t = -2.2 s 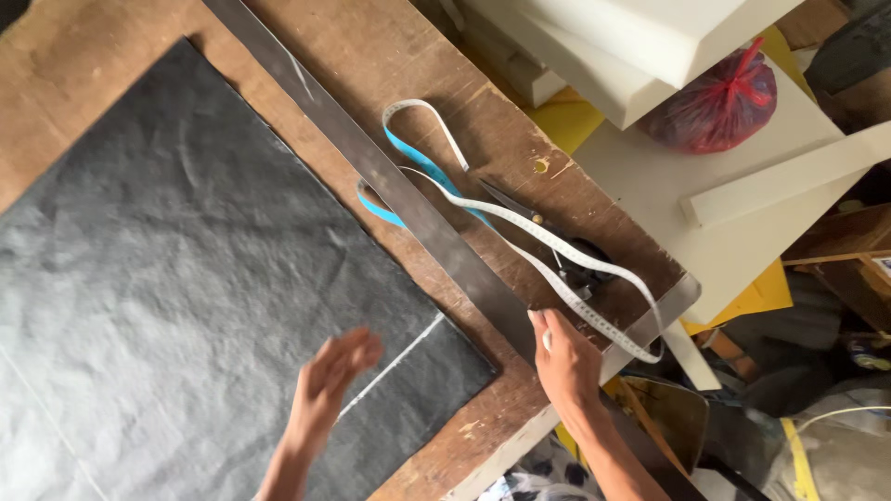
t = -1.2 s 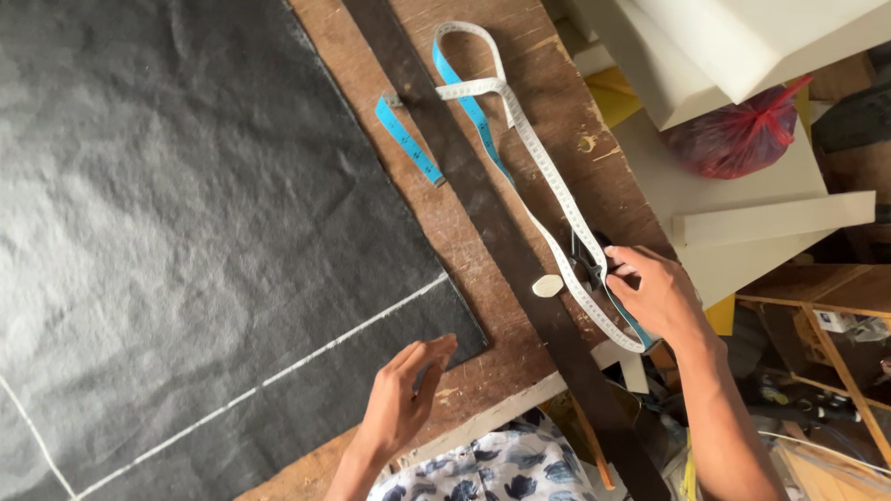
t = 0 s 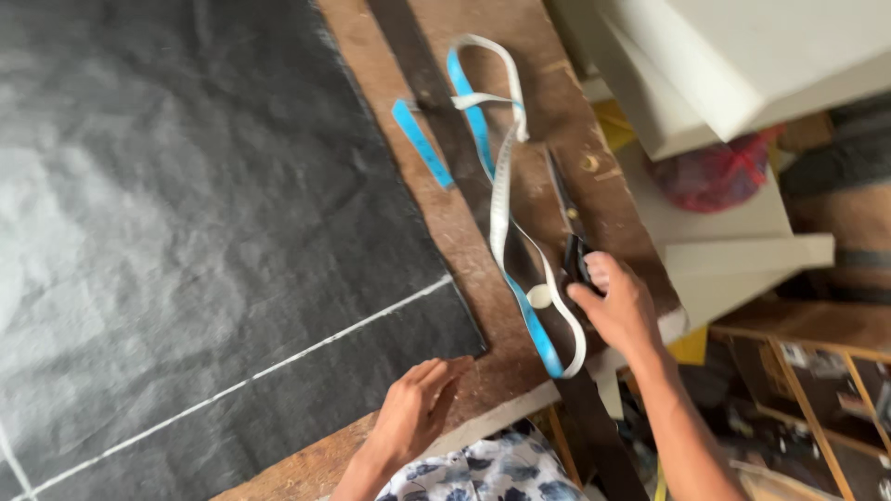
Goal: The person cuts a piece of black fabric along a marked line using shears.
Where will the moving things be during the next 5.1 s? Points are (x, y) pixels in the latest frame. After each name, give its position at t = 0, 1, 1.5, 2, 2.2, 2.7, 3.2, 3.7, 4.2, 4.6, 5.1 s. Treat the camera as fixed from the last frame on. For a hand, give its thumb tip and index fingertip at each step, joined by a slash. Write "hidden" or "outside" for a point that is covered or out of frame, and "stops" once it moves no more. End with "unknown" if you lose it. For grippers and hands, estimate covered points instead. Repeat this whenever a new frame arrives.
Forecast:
tailor's shears with wrapped handle: (575, 234) (553, 284) (529, 249) (508, 249) (507, 247) (499, 251) (492, 259) (482, 268) (454, 285) (452, 289) (436, 297)
black fabric sheet with chalk lines: (188, 230) (188, 230) (188, 230) (188, 230) (188, 230) (296, 314) (298, 311) (296, 316) (300, 312) (297, 312) (291, 319)
left hand: (455, 384)/(468, 360) (443, 345)/(413, 320) (451, 342)/(423, 318) (458, 342)/(430, 327) (484, 326)/(441, 317) (476, 332)/(462, 326) (478, 331)/(467, 327) (476, 335)/(465, 328) (481, 339)/(467, 330) (431, 361)/(406, 344) (430, 360)/(407, 349)
right hand: (578, 286)/(592, 260) (608, 296)/(618, 303) (579, 262)/(585, 231) (554, 259)/(559, 228) (556, 260)/(560, 223) (544, 261)/(549, 227) (539, 270)/(544, 242) (525, 279)/(527, 258) (501, 294)/(517, 271) (500, 295)/(509, 267) (488, 300)/(501, 275)

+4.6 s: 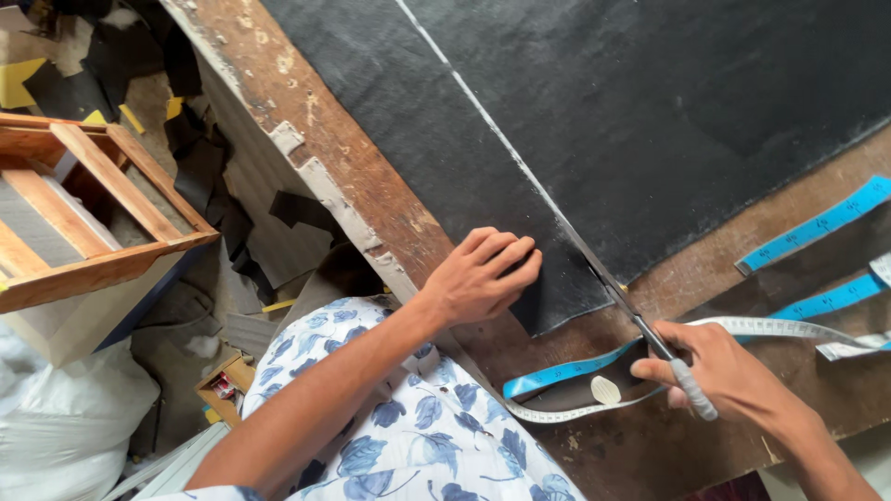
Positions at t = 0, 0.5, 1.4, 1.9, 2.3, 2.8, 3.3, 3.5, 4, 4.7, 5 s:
tailor's shears with wrapped handle: (632, 313) (612, 288) (579, 243) (552, 211) (525, 178) (499, 148) (489, 139) (494, 143) (476, 121) (430, 66) (426, 59)
black fabric sheet with chalk lines: (585, 125) (574, 118) (577, 91) (567, 78) (558, 66) (558, 46) (531, 20) (533, 7) outside outside outside
left hand: (517, 284)/(540, 258) (520, 284)/(534, 260) (522, 289)/(530, 263) (517, 291)/(525, 265) (519, 290)/(525, 267) (517, 291)/(522, 268) (421, 163)/(417, 129) (408, 139)/(396, 98) (410, 140)/(400, 99) (406, 138)/(397, 95) (407, 135)/(394, 92)
right hand: (623, 362)/(652, 362) (606, 341)/(634, 348) (570, 290)/(603, 299) (551, 258)/(576, 268) (524, 224)/(546, 238) (492, 191)/(521, 207) (488, 193)/(521, 209) (491, 187)/(521, 205) (470, 171)/(508, 187) (422, 104)/(456, 129) (423, 108)/(457, 127)

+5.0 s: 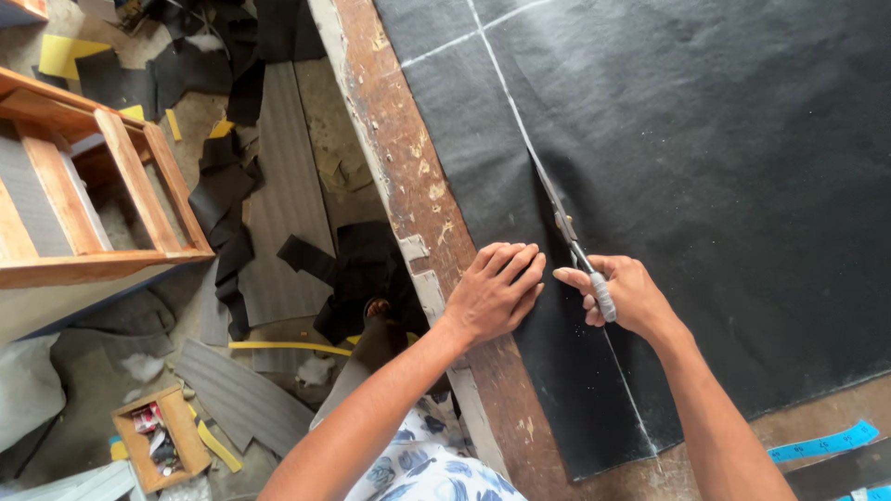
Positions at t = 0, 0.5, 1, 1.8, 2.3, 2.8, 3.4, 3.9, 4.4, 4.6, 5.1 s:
tailor's shears with wrapped handle: (571, 237) (560, 203) (556, 203) (539, 154) (523, 120) (521, 109) (516, 92) (504, 64) (483, 33) (487, 37) (477, 3)
black fabric sheet with chalk lines: (661, 209) (625, 156) (605, 107) (603, 93) (601, 76) (586, 38) (575, 24) (569, 12) outside outside outside
left hand: (539, 287)/(544, 255) (491, 209)/(495, 173) (490, 198)/(493, 164) (489, 200)/(491, 167) (488, 198)/(489, 165) (443, 83)/(437, 47) (444, 71)/(440, 37) (443, 73)/(438, 40) (442, 72)/(435, 39) (420, 19)/outside outside
right hand: (559, 271)/(577, 291) (555, 241)/(569, 256) (547, 238)/(558, 253) (527, 185)/(542, 204) (513, 153)/(526, 173) (515, 142)/(535, 164) (506, 127)/(523, 143) (494, 93)/(513, 115) (474, 66)/(489, 88) (479, 69)/(494, 89) (473, 38)/(489, 61)

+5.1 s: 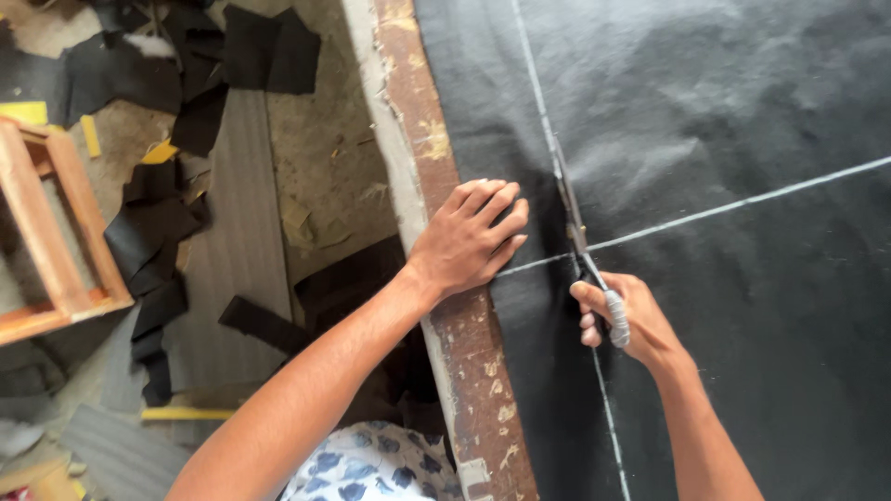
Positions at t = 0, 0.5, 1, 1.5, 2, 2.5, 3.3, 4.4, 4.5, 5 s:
tailor's shears with wrapped handle: (579, 244) (576, 236) (572, 210) (561, 181) (553, 158) (542, 103) (542, 111) (520, 21) (518, 9) outside
black fabric sheet with chalk lines: (682, 244) (675, 240) (673, 222) (669, 191) (671, 169) (661, 102) (629, 17) (596, 28) (592, 27) (589, 14)
left hand: (519, 238)/(520, 206) (521, 239)/(519, 208) (520, 239)/(517, 206) (517, 239)/(514, 205) (519, 244)/(517, 205) (518, 236)/(515, 195) (468, 61)/(479, 25) stops
right hand: (573, 283)/(584, 305) (569, 269)/(581, 294) (564, 241)/(577, 269) (554, 206)/(566, 237) (541, 192)/(554, 220) (529, 143)/(544, 172) (527, 142)/(551, 165) (505, 49)/(525, 84) (503, 34)/(516, 73) outside/(504, 36)

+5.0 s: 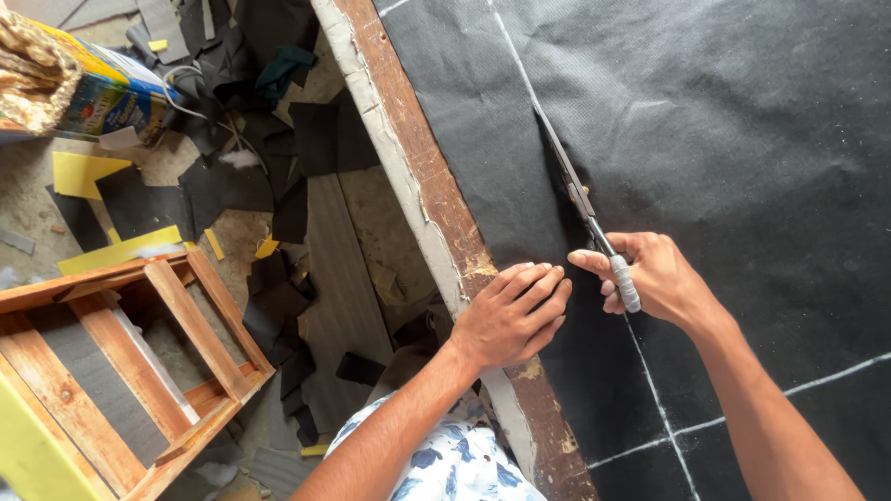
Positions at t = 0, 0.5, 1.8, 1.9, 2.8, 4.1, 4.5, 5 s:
tailor's shears with wrapped handle: (586, 213) (571, 178) (541, 115) (540, 117) (512, 48) outside outside outside
black fabric sheet with chalk lines: (675, 223) (664, 187) (646, 55) (629, 18) outside outside outside outside
left hand: (560, 316)/(566, 285) (559, 321)/(566, 287) (476, 136)/(477, 93) (477, 130)/(475, 86) (467, 115)/(464, 71) outside stops
right hand: (573, 252)/(586, 271) (559, 223)/(578, 241) (532, 152)/(556, 183) (526, 156)/(558, 183) (500, 87)/(522, 114) (475, 14)/(506, 53) (482, 26)/(510, 67) outside/(489, 32)

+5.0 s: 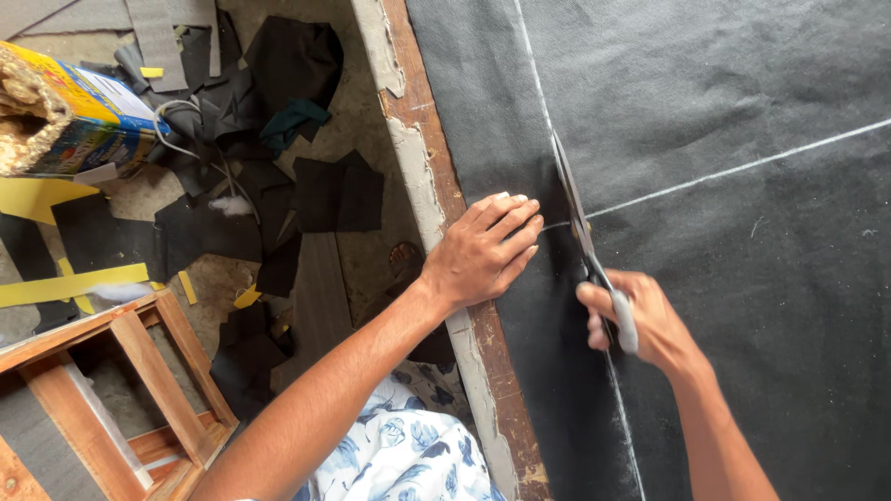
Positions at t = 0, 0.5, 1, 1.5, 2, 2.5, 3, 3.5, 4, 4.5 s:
tailor's shears with wrapped handle: (586, 244) (579, 225) (576, 210) (568, 183) (563, 171) (556, 137) (547, 101) (547, 101) (542, 99) (530, 76)
black fabric sheet with chalk lines: (682, 237) (678, 217) (684, 216) (678, 203) (677, 175) (687, 123) (673, 93) outside outside outside
left hand: (535, 250)/(538, 220) (534, 252)/(536, 223) (534, 252)/(537, 222) (534, 251)/(536, 223) (532, 248)/(535, 218) (527, 247)/(530, 223) (526, 251)/(527, 232) (477, 73)/(486, 26) (468, 39)/outside (468, 42)/(485, 4)
right hand: (578, 284)/(591, 307) (571, 263)/(583, 288) (567, 246)/(584, 275) (559, 216)/(574, 248) (551, 210)/(566, 236) (539, 173)/(556, 200) (532, 138)/(550, 168) (539, 145)/(555, 174) (528, 137)/(546, 160) (512, 103)/(543, 136)

